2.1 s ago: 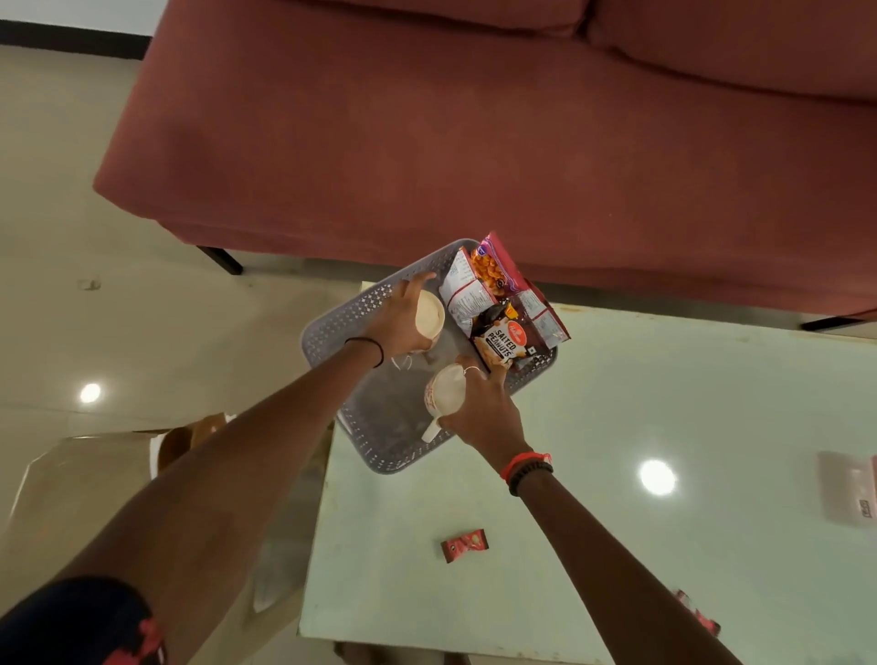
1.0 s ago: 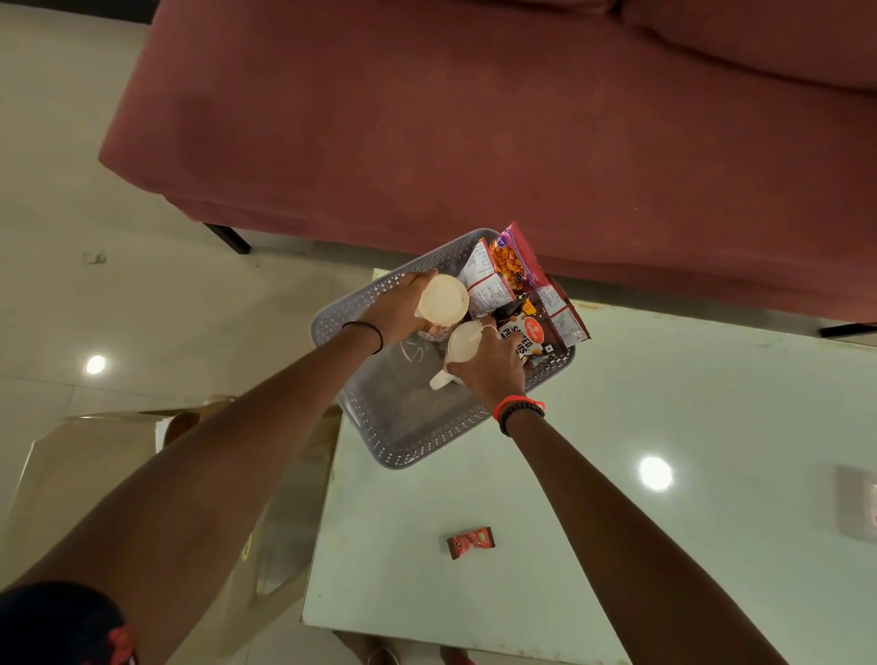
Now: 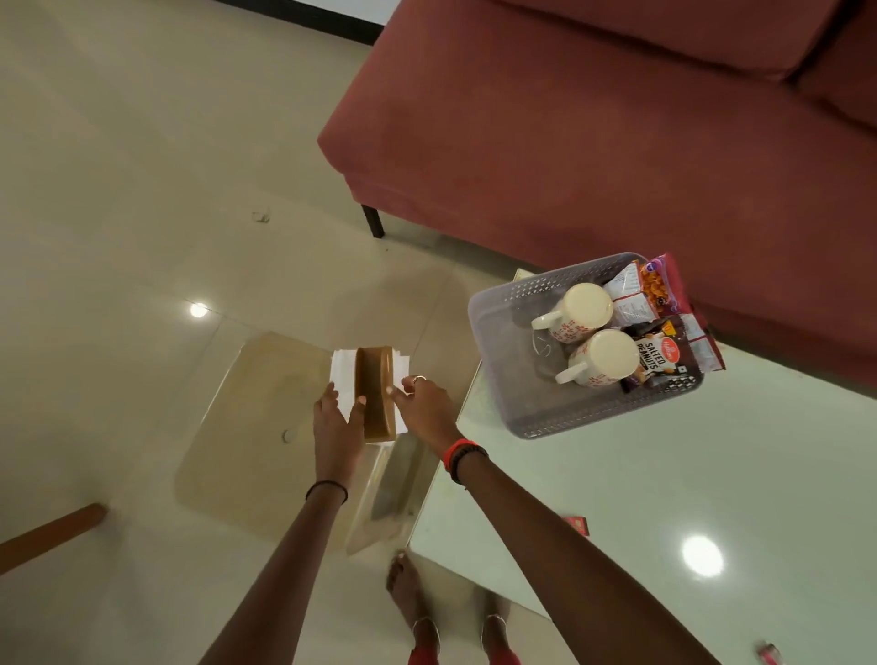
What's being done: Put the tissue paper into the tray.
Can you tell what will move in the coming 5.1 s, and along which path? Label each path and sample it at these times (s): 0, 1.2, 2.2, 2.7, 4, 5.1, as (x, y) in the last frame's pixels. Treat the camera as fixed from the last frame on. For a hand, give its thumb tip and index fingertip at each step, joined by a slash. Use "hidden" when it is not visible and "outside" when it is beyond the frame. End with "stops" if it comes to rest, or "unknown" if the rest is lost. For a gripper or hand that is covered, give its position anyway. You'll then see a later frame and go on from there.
brown wooden napkin holder: (375, 394) (516, 357) (528, 358) stops
stack of white tissue paper: (348, 383) (348, 383) (348, 383) (367, 382) (399, 408) (541, 427)
left hand: (360, 400)/(339, 388) (509, 367)/(509, 374) (534, 374)/(522, 376) (400, 385)/(390, 372) (385, 395)/(392, 411) (513, 420)/(498, 392)
right hand: (388, 390)/(402, 386) (536, 380)/(534, 354) (550, 381)/(551, 362) (486, 370)/(484, 368) (416, 409)/(413, 392) (557, 432)/(568, 427)

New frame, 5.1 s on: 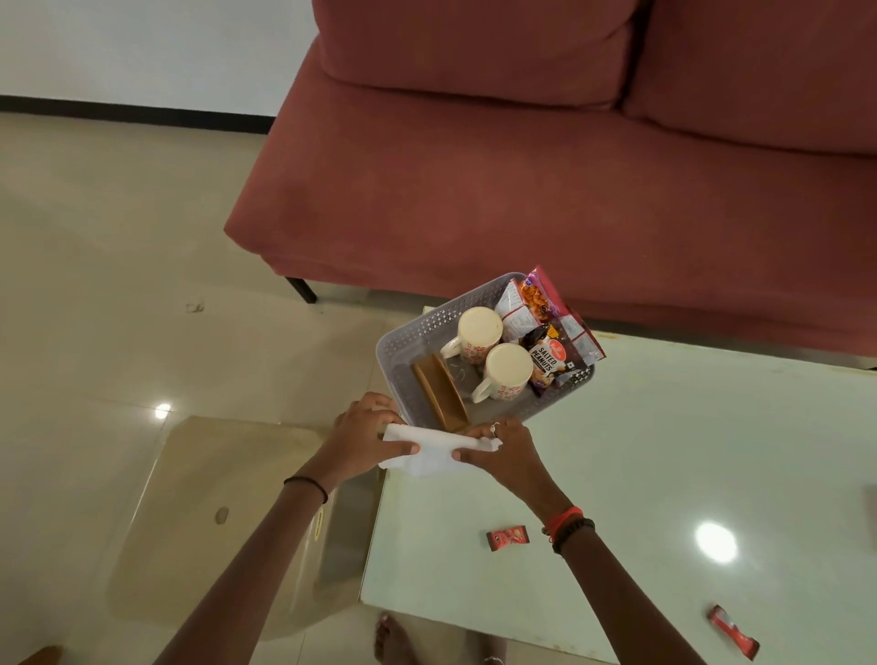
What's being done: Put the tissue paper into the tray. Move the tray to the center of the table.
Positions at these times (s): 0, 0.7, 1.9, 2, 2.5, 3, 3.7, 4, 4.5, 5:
cream patterned mug: (478, 333) (478, 333) (478, 333) (478, 333) (478, 333) (478, 333) (482, 338) (503, 352) (574, 397) (768, 521)
cream patterned mug: (506, 372) (506, 372) (506, 372) (506, 372) (506, 372) (506, 372) (507, 377) (523, 401) (584, 469) (770, 623)
brown wooden napkin holder: (440, 391) (440, 391) (440, 391) (440, 391) (440, 391) (440, 391) (439, 395) (451, 405) (495, 452) (647, 578)
stack of white tissue paper: (436, 448) (444, 421) (442, 389) (443, 389) (442, 387) (442, 387) (441, 393) (450, 405) (488, 456) (647, 586)
grey perforated plastic tray: (482, 362) (482, 362) (482, 362) (482, 362) (482, 362) (479, 365) (483, 373) (501, 392) (566, 456) (750, 602)
left hand: (414, 449)/(401, 426) (421, 393)/(419, 384) (436, 354)/(431, 365) (436, 354)/(432, 362) (382, 376)/(374, 378) (405, 396)/(401, 391) (405, 397)/(401, 386) (413, 399)/(408, 391) (437, 446)/(445, 421) (567, 523)/(560, 490)
right hand: (454, 450)/(465, 443) (466, 421)/(471, 409) (451, 411)/(448, 413) (455, 412)/(450, 413) (515, 377)/(511, 379) (588, 289)/(581, 324) (588, 295)/(573, 336) (611, 352)/(606, 362) (735, 455)/(713, 454) outside

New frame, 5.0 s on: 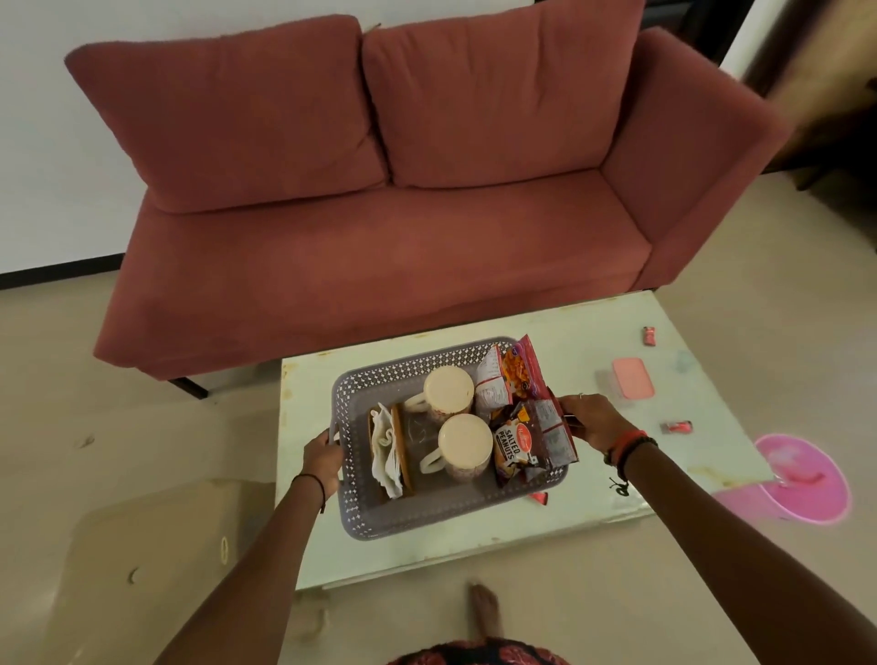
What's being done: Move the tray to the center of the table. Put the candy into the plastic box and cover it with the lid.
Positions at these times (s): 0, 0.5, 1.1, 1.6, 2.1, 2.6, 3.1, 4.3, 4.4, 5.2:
cream patterned mug: (448, 392) (544, 382) (546, 364) (525, 364) stops
cream patterned mug: (465, 446) (559, 433) (558, 407) (536, 402) stops
brown wooden napkin holder: (393, 448) (499, 432) (508, 405) (491, 401) stops
stack of white tissue paper: (385, 448) (485, 434) (497, 406) (482, 403) stops
grey perforated plastic tray: (447, 437) (544, 423) (544, 396) (523, 391) stops
pink plastic lid: (633, 378) (633, 378) (633, 378) (633, 378) (633, 378) (633, 378) (633, 378) (631, 378) (632, 379) (658, 352)
left hand: (351, 440)/(350, 426) (455, 422)/(447, 412) (470, 402)/(461, 391) (460, 395)/(450, 389) (458, 394)/(446, 387) (471, 404)/(461, 404) (636, 387)/(633, 380) (618, 377)/(619, 389) stops
right hand: (553, 407)/(549, 406) (656, 402)/(644, 401) (640, 393)/(625, 385) (608, 383)/(593, 382) (602, 382)/(590, 381) (623, 375)/(621, 381) (654, 379)/(663, 379) (635, 369)/(630, 353) (636, 368)/(631, 351) (665, 354)/(672, 346)

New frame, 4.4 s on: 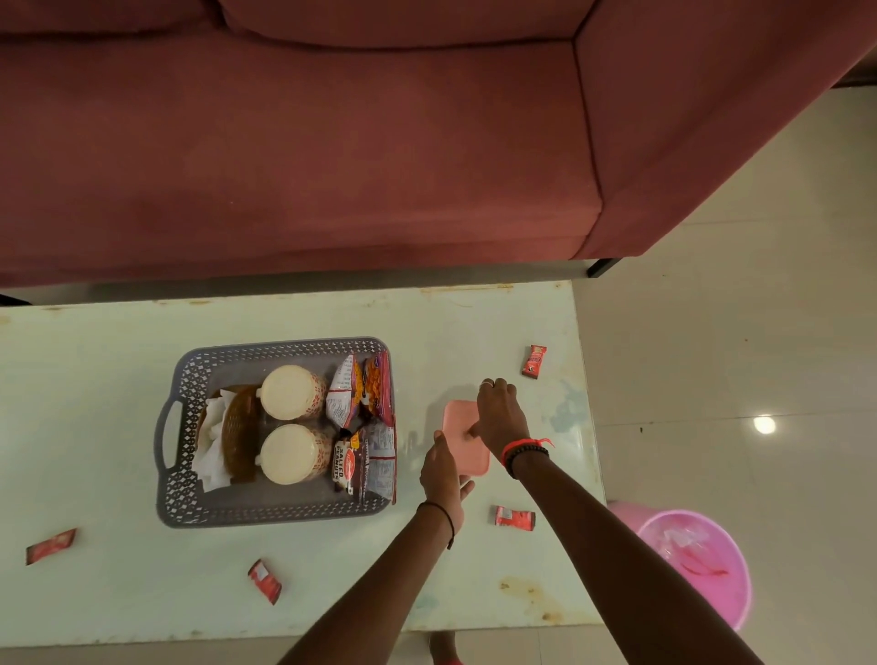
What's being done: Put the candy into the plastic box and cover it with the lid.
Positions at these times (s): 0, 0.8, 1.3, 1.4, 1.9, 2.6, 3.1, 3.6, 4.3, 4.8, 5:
pink plastic lid: (467, 437) (481, 432) (534, 455) stops
red wrapped candy: (265, 580) (265, 580) (265, 580) (265, 580) (284, 573) (312, 561) (446, 481) (456, 429) stops
red wrapped candy: (514, 518) (514, 518) (514, 518) (514, 518) (504, 517) (530, 488) (462, 436) (469, 425) stops
red wrapped candy: (533, 361) (533, 361) (533, 361) (533, 361) (533, 361) (533, 361) (533, 361) (534, 360) (519, 389) (465, 447) (465, 447)
left hand: (438, 435)/(450, 444) (430, 445)/(437, 453) (433, 491)/(434, 501) (435, 510)/(431, 508) (296, 574)/(293, 548) (308, 581)/(314, 547) (444, 487)/(445, 458) (451, 406)/(447, 388) (451, 396)/(450, 382) (384, 432)/(392, 416) (256, 471)/(266, 454)
right hand: (478, 421)/(484, 390) (496, 434)/(508, 428) (544, 484)/(543, 483) (541, 491)/(539, 487) (506, 547)/(502, 517) (515, 495)/(514, 501) (468, 440)/(475, 432) (550, 403)/(534, 363) (518, 403)/(513, 390) (485, 454)/(475, 439) (463, 475)/(462, 458)

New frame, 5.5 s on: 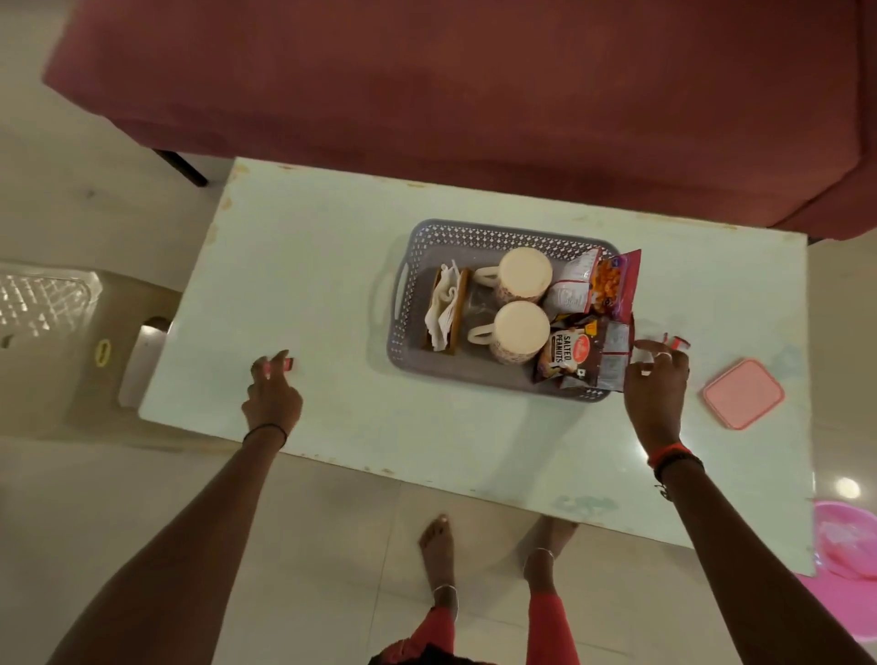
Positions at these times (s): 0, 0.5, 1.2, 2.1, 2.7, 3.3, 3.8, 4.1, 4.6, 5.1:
pink plastic lid: (741, 394) (741, 394) (741, 394) (742, 387) (773, 327) (702, 351) stops
red wrapped candy: (277, 365) (287, 357) (563, 285) (693, 341) (693, 341) hidden hidden hidden hidden hidden
left hand: (283, 395)/(286, 358) (288, 367)/(284, 362) (587, 283)/(583, 267) (672, 340)/(666, 312) (660, 352)/(651, 342) (674, 347)/(660, 351) (686, 360)/(674, 323) (681, 377)/(684, 329) (683, 381)/(684, 330) (694, 356)/(674, 319)
right hand: (641, 366)/(638, 345) (670, 361)/(661, 342) (758, 375)/(747, 359) (724, 416)/(764, 365) (792, 349)/(776, 336) (709, 396)/(691, 346) (710, 377)/(696, 354) (710, 375)/(695, 352) (725, 337)/(707, 335) (714, 371)/(712, 369)

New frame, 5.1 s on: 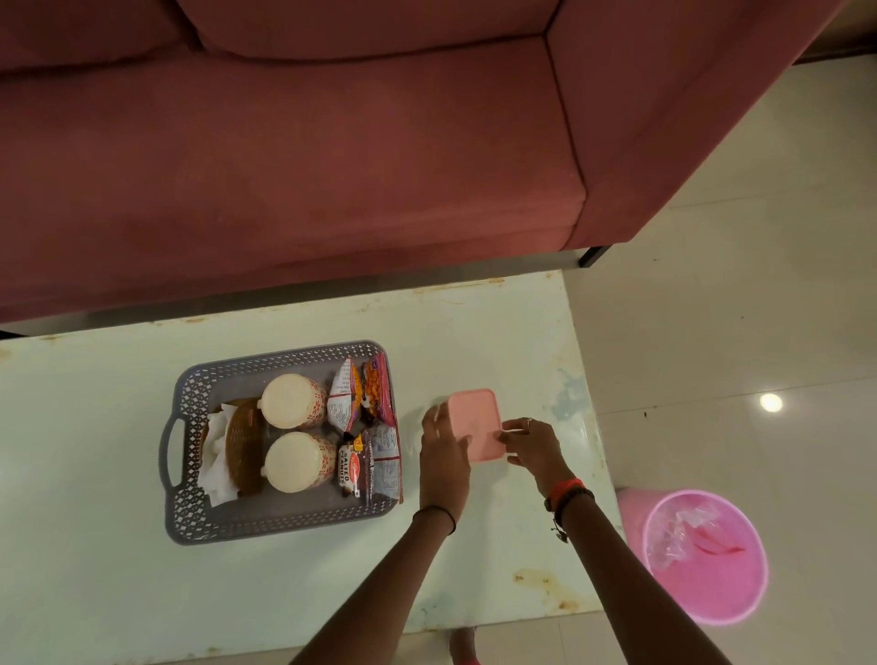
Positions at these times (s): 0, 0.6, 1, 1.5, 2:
clear plastic box: (473, 426) (470, 426) (473, 425) (469, 428) (424, 431)
pink plastic lid: (476, 424) (474, 424) (477, 424) (471, 426) (424, 429)
left hand: (466, 436)/(444, 401) (460, 452)/(458, 454) (462, 450)/(465, 460) (475, 462)/(485, 477) (434, 464)/(444, 467)
right hand: (499, 436)/(502, 430) (501, 456)/(503, 448) (483, 392)/(489, 383) (499, 440)/(492, 422) (453, 442)/(447, 421)

